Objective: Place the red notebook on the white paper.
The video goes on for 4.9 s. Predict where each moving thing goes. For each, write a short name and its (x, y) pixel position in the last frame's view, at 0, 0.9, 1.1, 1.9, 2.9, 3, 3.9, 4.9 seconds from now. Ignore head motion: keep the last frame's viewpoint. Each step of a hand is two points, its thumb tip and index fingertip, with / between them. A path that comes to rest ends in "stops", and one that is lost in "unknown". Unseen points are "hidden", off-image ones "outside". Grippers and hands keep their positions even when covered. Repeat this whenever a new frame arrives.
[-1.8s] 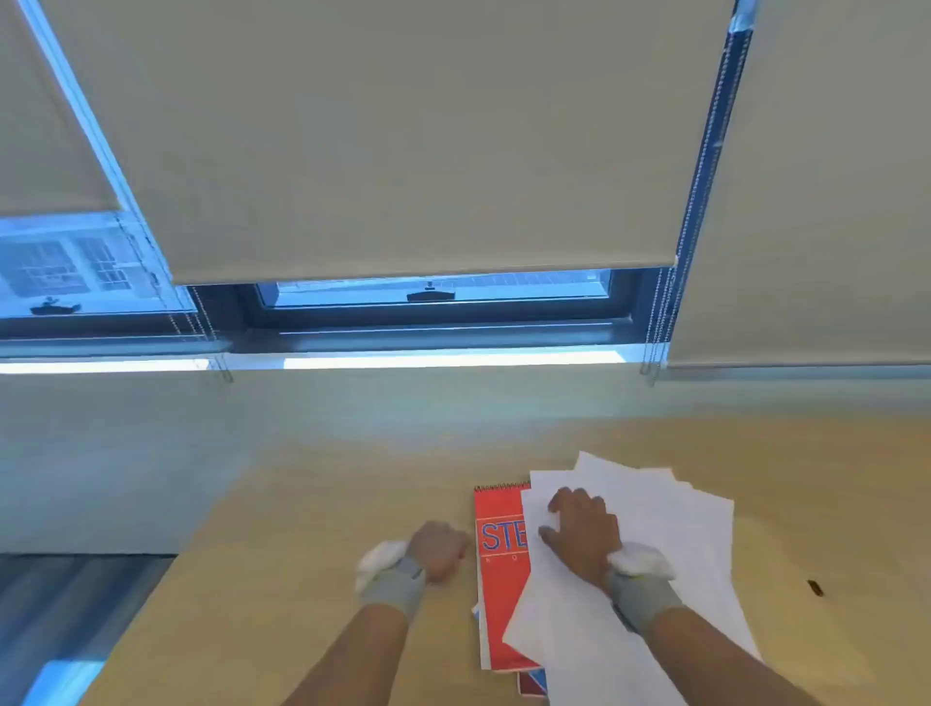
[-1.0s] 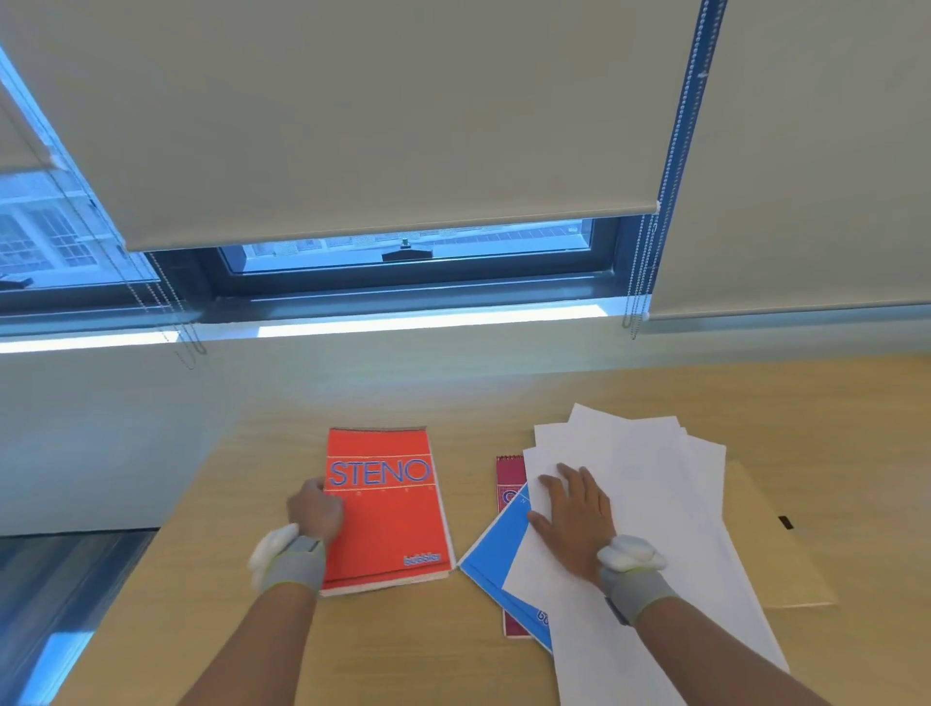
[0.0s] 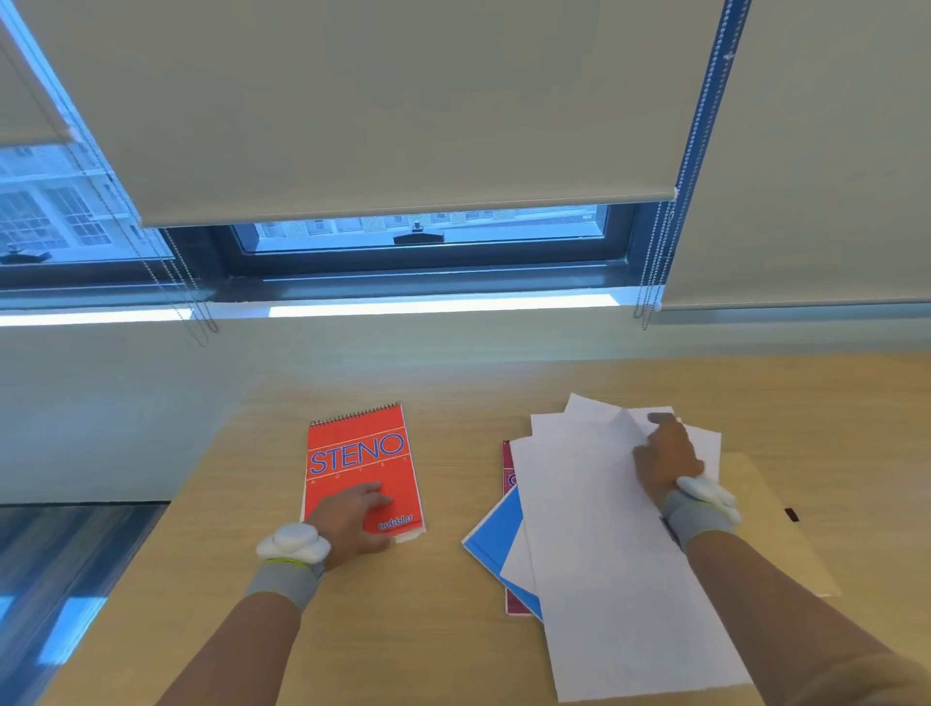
red steno notebook: (361, 470) (355, 468) (353, 459) (341, 419) (350, 441) (349, 441) (339, 487) (269, 508)
white paper sheet: (618, 550) (560, 567) (555, 570) (357, 556) (353, 542) (358, 540) (343, 549) (251, 571)
left hand: (394, 535)/(389, 493) (385, 522)/(392, 492) (376, 495)/(379, 489) (331, 402)/(320, 412) (336, 455)/(328, 463) (336, 462)/(329, 468) (349, 551)/(357, 526) (324, 539)/(310, 505)
right hand: (648, 448)/(647, 424) (549, 454)/(545, 446) (543, 460)/(535, 451) (406, 495)/(407, 463) (381, 505)/(383, 469) (388, 505)/(390, 471) (409, 490)/(393, 472) (342, 546)/(336, 509)

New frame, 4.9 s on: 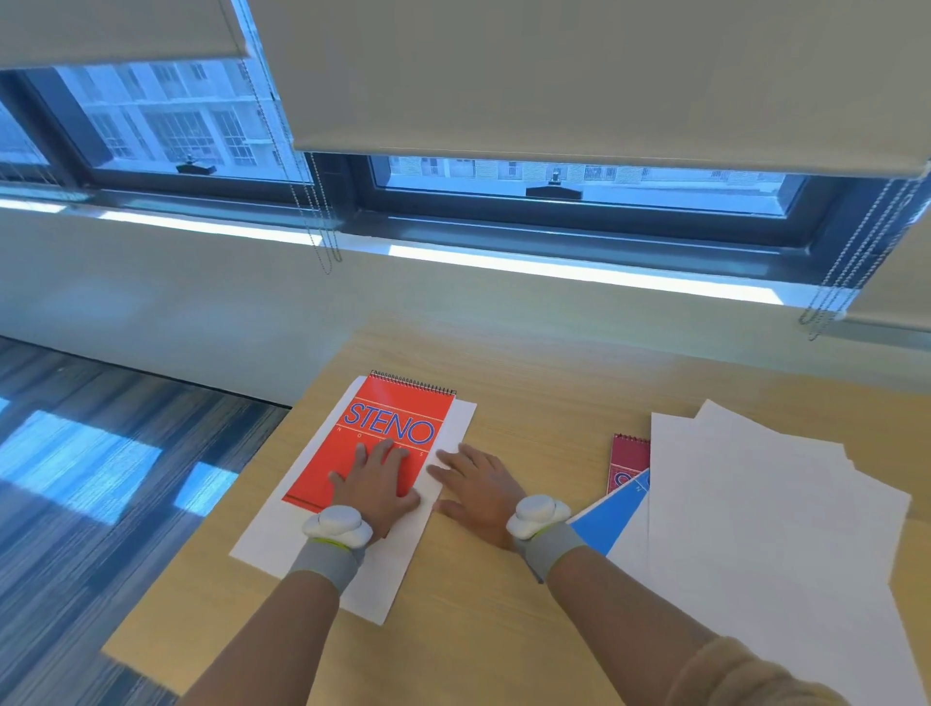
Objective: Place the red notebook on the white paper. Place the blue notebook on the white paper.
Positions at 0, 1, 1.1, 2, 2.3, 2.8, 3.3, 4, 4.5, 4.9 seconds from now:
red steno notebook: (372, 444) (351, 431) (359, 432) stops
blue steno notebook: (611, 520) (611, 520) (611, 520) (586, 468) (518, 453) (519, 450) (519, 450) (526, 453) (523, 408) (548, 370)
white paper sheet: (354, 502) (340, 497) (387, 521) stops
white paper sheet: (764, 531) (764, 531) (764, 531) (764, 531) (764, 531) (732, 537) (629, 533) (666, 532) (678, 561) (561, 533)
left hand: (416, 487)/(407, 449) (414, 466)/(411, 447) (470, 461)/(472, 445) (509, 447)/(513, 449) (449, 461)/(442, 452) (614, 506)/(600, 489) (551, 469)/(551, 454) (506, 526)/(526, 470) (513, 415)/(516, 399) (519, 362)/(519, 370)
right hand: (433, 499)/(431, 460) (568, 431)/(562, 404) (617, 435)/(612, 412) (654, 456)/(676, 429) (657, 466)/(668, 454) (631, 436)/(632, 415) (647, 446)/(673, 413) (745, 463)/(734, 445) (733, 455)/(725, 462) (608, 448)/(607, 422)

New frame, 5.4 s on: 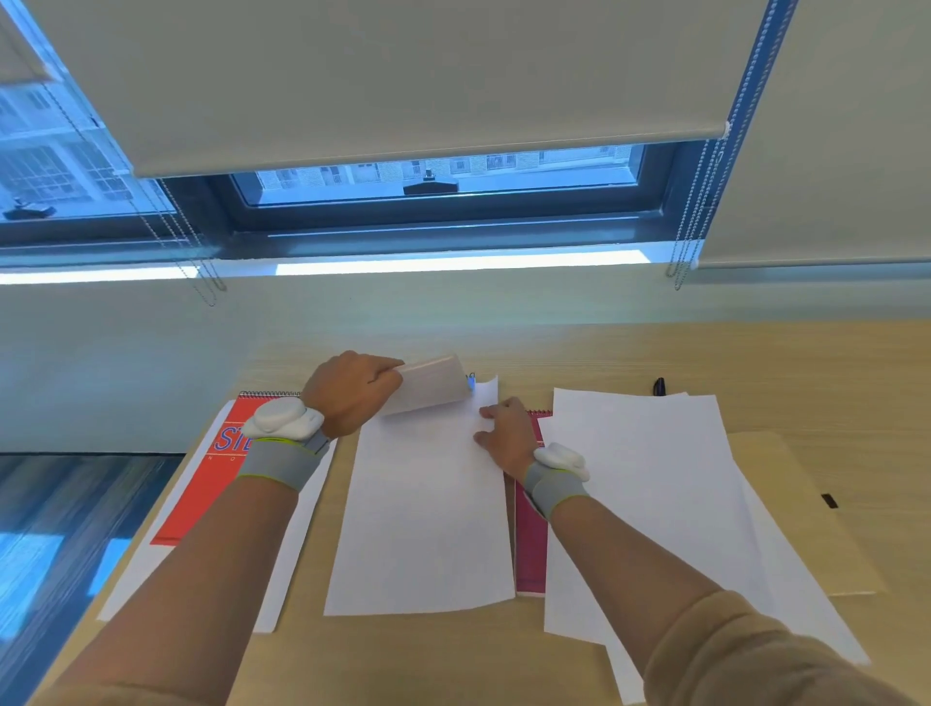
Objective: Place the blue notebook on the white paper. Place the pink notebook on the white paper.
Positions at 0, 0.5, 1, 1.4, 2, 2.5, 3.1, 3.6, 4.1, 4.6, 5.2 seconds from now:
blue steno notebook: (425, 386) (427, 427) (419, 433) (416, 454) (408, 470) stops
pink steno notebook: (531, 524) (531, 524) (531, 524) (531, 524) (531, 524) (531, 524) (588, 507) (581, 495) (623, 535) stops
white paper sheet: (425, 502) (423, 513) (415, 516) (410, 540) (420, 579) (423, 598) stops
white paper sheet: (655, 495) (655, 495) (655, 495) (655, 495) (655, 495) (680, 565) (768, 542) (731, 534) (682, 510) (583, 495) (448, 496)
white paper sheet: (797, 585) (797, 585) (797, 585) (797, 585) (797, 585) (808, 626) (897, 616) (894, 637) (696, 651) (688, 561) (662, 490)
left hand: (396, 371)/(394, 393) (415, 461)/(412, 477) (400, 471)/(409, 472) (398, 521)/(418, 489) (453, 511)/(443, 457) (517, 531)/(512, 472) (567, 527)/(568, 475) (629, 516)/(622, 476) (558, 475)/(573, 429) (462, 451)/(492, 427) (372, 476)/(385, 451)
right hand: (477, 434)/(484, 410) (486, 436)/(484, 405) (490, 442)/(489, 404) (481, 448)/(478, 406) (544, 457)/(537, 422) (570, 484)/(587, 453) (641, 483)/(650, 448) (717, 462)/(774, 444) (719, 457)/(731, 438) (685, 466)/(708, 439) (750, 443)/(756, 429)

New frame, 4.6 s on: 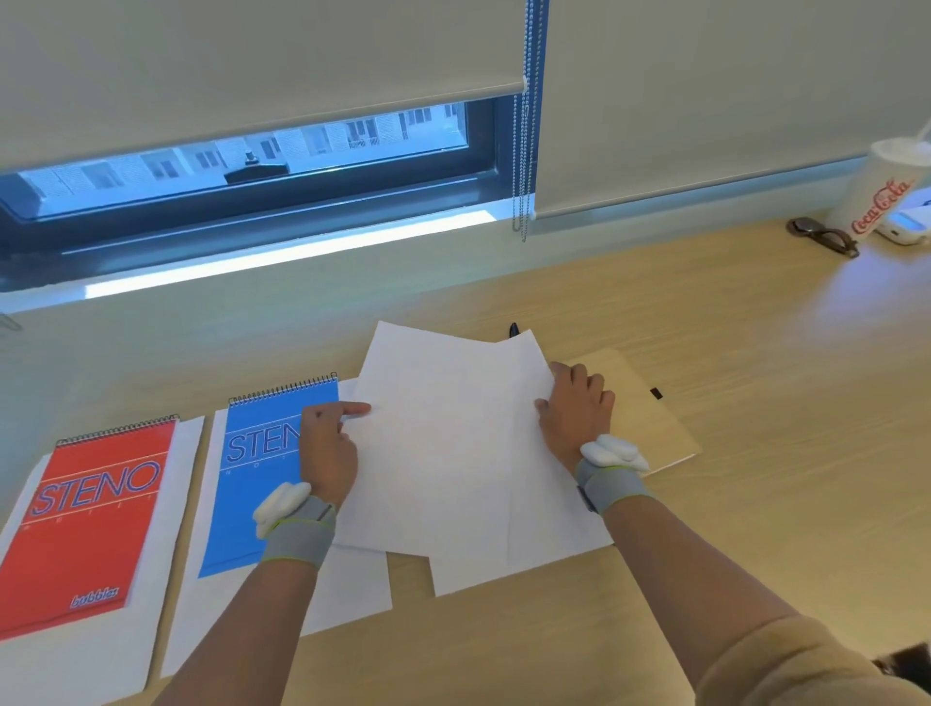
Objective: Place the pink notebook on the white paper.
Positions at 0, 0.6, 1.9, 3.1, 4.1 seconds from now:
white paper sheet: (433, 441) (317, 483) (266, 488) stops
white paper sheet: (541, 473) (514, 416) (430, 402) stops
bunch of pens: (514, 330) (514, 330) (514, 330) (537, 416) (521, 371)
left hand: (333, 436)/(360, 405) (240, 488)/(252, 459) (359, 433)/(333, 394) (357, 446)/(346, 418) (358, 444)/(346, 417)
right hand: (542, 395)/(557, 366) (585, 360)/(589, 348) (559, 389)/(548, 385) (539, 416)/(544, 402) (519, 374)/(511, 375)

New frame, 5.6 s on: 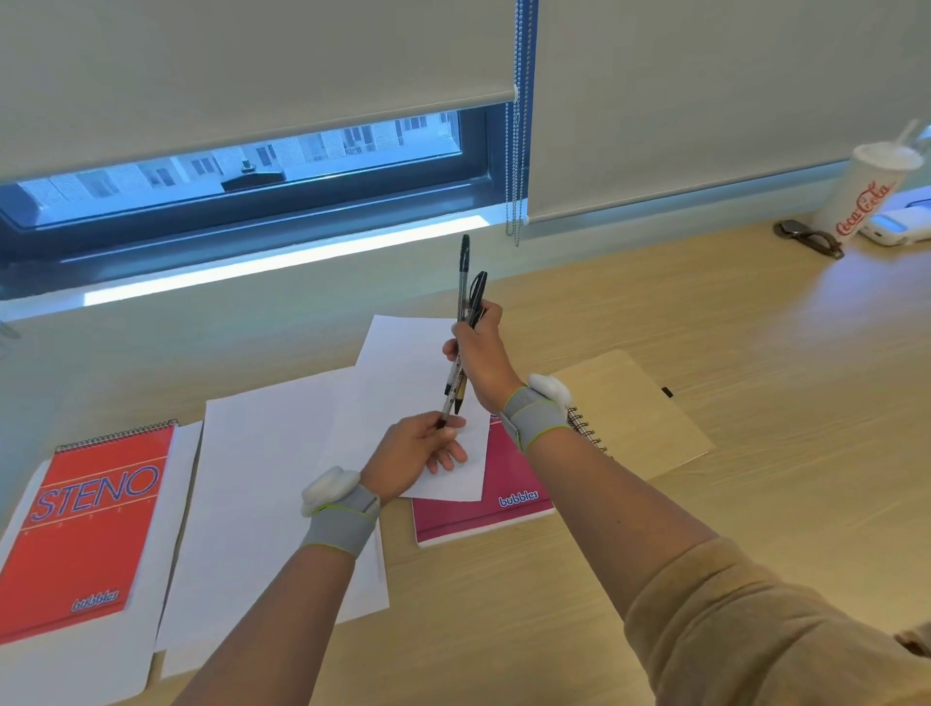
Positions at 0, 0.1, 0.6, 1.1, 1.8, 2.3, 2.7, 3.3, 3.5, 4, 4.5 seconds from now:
white paper sheet: (415, 400) (415, 400) (415, 400) (415, 400) (415, 400) (415, 400) (415, 400) (416, 409) (423, 415) (438, 421) (461, 410)
bunch of pens: (464, 335) (463, 335) (455, 365) (423, 395) (383, 415) (381, 424) (370, 421) (287, 424) (292, 434) (276, 471) (288, 470)
left hand: (450, 427)/(462, 423) (446, 426)/(460, 425) (436, 412)/(430, 410) (393, 354)/(404, 367) (389, 377)/(376, 380) (382, 391)/(376, 392) (382, 392)/(380, 397) (281, 454)/(271, 418) (280, 460)/(274, 428) (312, 456)/(336, 429) (351, 446)/(367, 419)
right hand: (461, 329)/(466, 309) (461, 331)/(467, 310) (442, 357)/(442, 346) (409, 390)/(404, 386) (379, 424)/(394, 383) (407, 405)/(405, 385) (407, 408)/(405, 387) (460, 419)/(480, 362) (472, 415)/(482, 356) (496, 403)/(500, 366) (525, 367)/(522, 352)

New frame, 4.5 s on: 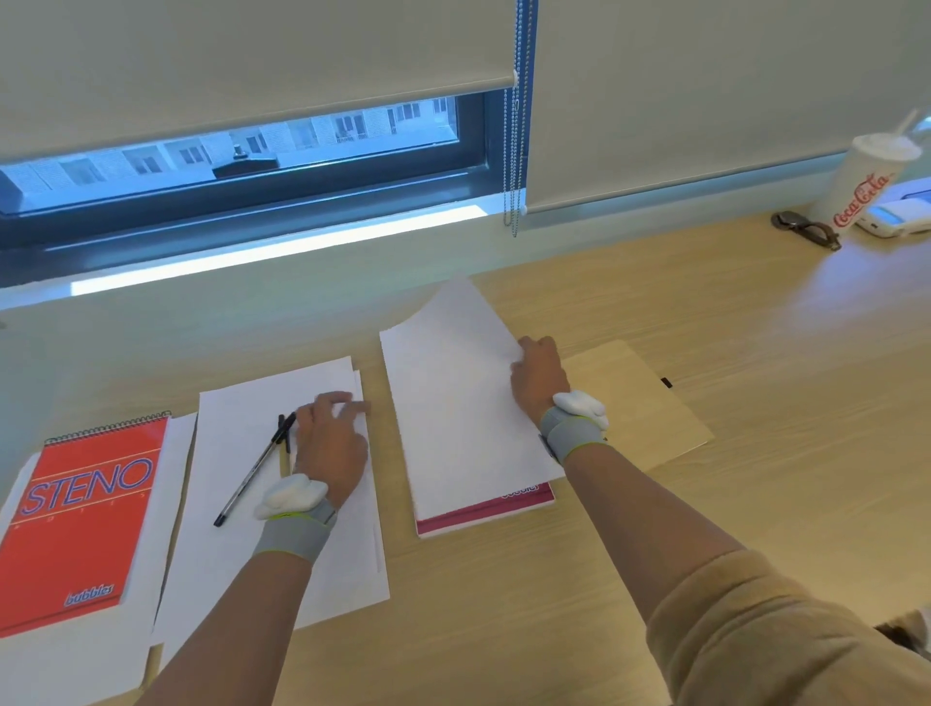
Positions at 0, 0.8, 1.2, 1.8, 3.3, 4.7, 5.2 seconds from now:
pink steno notebook: (487, 508) (463, 410) (456, 367) (437, 304) (462, 365) (471, 417) (472, 415)
white paper sheet: (463, 400) (557, 329) (603, 308) (526, 432) (490, 455) (494, 500) (495, 503)
left hand: (349, 437)/(365, 410) (468, 478)/(465, 427) (429, 398)/(438, 383) (390, 302)/(383, 281) (433, 393)/(452, 396) (488, 502)/(456, 428) (484, 497)/(470, 429)
right hand: (525, 357)/(522, 343) (620, 338)/(623, 323) (665, 326)/(666, 320) (568, 376)/(575, 378) (526, 384)/(527, 382) (526, 389)/(518, 364) (518, 372)/(521, 378)

